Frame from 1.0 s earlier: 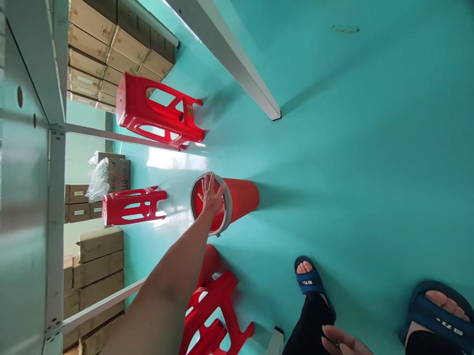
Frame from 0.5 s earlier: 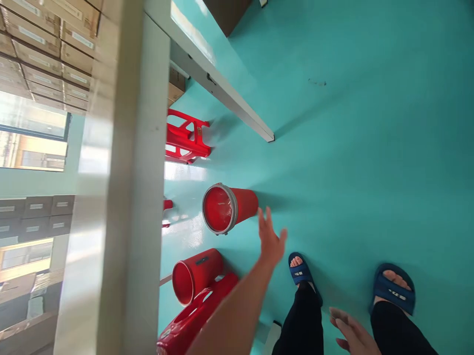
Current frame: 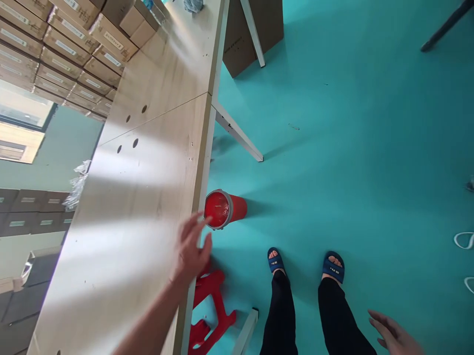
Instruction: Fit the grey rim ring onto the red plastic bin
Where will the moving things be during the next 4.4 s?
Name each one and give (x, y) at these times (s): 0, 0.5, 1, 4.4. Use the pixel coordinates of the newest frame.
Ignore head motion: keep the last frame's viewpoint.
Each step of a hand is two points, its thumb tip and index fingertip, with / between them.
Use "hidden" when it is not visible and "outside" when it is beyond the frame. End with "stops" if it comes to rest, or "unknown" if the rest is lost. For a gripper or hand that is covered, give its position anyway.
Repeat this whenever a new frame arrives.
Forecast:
red bin with clear plastic inside: (225, 209) (225, 209) (225, 209) (293, 236)
left hand: (211, 234)/(213, 217) (195, 207)/(185, 182) (195, 207)/(188, 182) (205, 211)/(201, 192)
right hand: (369, 316)/(366, 312) (316, 329)/(312, 320) (311, 338)/(300, 333) (290, 253)/(289, 263)

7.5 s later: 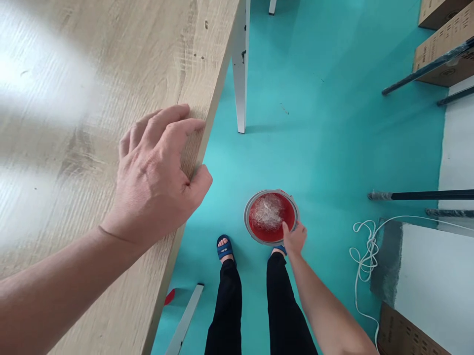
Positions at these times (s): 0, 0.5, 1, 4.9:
left hand: (201, 168)/(206, 125) (201, 168)/(206, 123) (196, 165)/(199, 122) (210, 154)/(190, 102)
right hand: (284, 222)/(294, 220) (289, 218)/(298, 213) (283, 215)/(296, 208) (286, 226)/(288, 228)

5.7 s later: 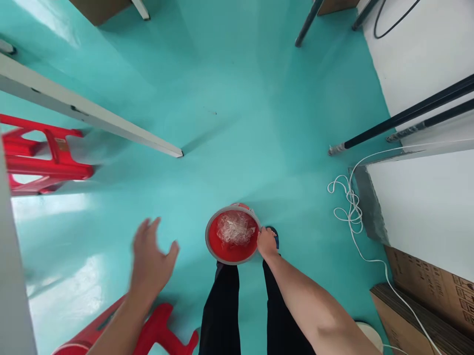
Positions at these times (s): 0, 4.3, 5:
red bin with clear plastic inside: (233, 234) (106, 299) (106, 299)

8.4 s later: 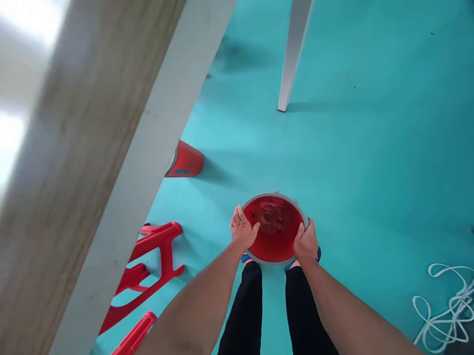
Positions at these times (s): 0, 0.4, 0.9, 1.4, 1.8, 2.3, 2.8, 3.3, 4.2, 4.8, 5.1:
red bin with dark scraps inside: (273, 228) (270, 226) (269, 224) (281, 240) (279, 255) (256, 227) (248, 234) (253, 227) (253, 220) (257, 217) (255, 216)
grey rim ring: (273, 229) (269, 228) (268, 226) (280, 263) (282, 269) (254, 232) (247, 236) (251, 228) (252, 222) (242, 216) (247, 216)
left hand: (256, 223)/(239, 206) (256, 199)/(253, 192) (257, 191)/(254, 196) (262, 243)/(257, 242) (261, 245)/(252, 249) (233, 238)/(230, 234) (230, 255)/(229, 251) (237, 251)/(237, 248) (241, 245)/(240, 242) (241, 248)/(244, 247) (242, 247)/(243, 244)
right hand: (302, 223)/(309, 217) (303, 225)/(305, 217) (300, 221)/(300, 216) (315, 266)/(309, 254) (318, 263)/(309, 258) (291, 247)/(292, 253) (277, 239)/(282, 237) (287, 242)/(284, 231) (281, 240)/(286, 238) (270, 265)/(272, 257) (273, 262)/(275, 255)

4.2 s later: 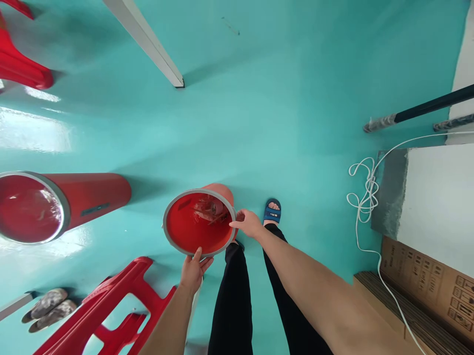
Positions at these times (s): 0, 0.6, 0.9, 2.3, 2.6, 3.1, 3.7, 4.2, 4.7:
red bin with dark scraps inside: (201, 220) (203, 216) (201, 216) (202, 218) (202, 218) (202, 219) (202, 219) (203, 221) (236, 210)
grey rim ring: (200, 223) (189, 222) (195, 220) (201, 219) (201, 220) (201, 221) (201, 221) (202, 222) (236, 211)
left hand: (202, 248)/(200, 246) (202, 252)/(204, 248) (202, 250)/(202, 247) (186, 243)/(178, 239) (186, 242)/(186, 241) (188, 249)/(190, 253) (205, 249)/(208, 252) (205, 250)/(204, 249) (220, 236)/(219, 236)
right hand: (231, 224)/(236, 219) (233, 250)/(234, 241) (234, 246)/(235, 238) (235, 231)/(240, 237) (236, 231)/(240, 238) (237, 231)/(238, 233) (235, 223)/(237, 219) (234, 222)/(236, 223) unknown

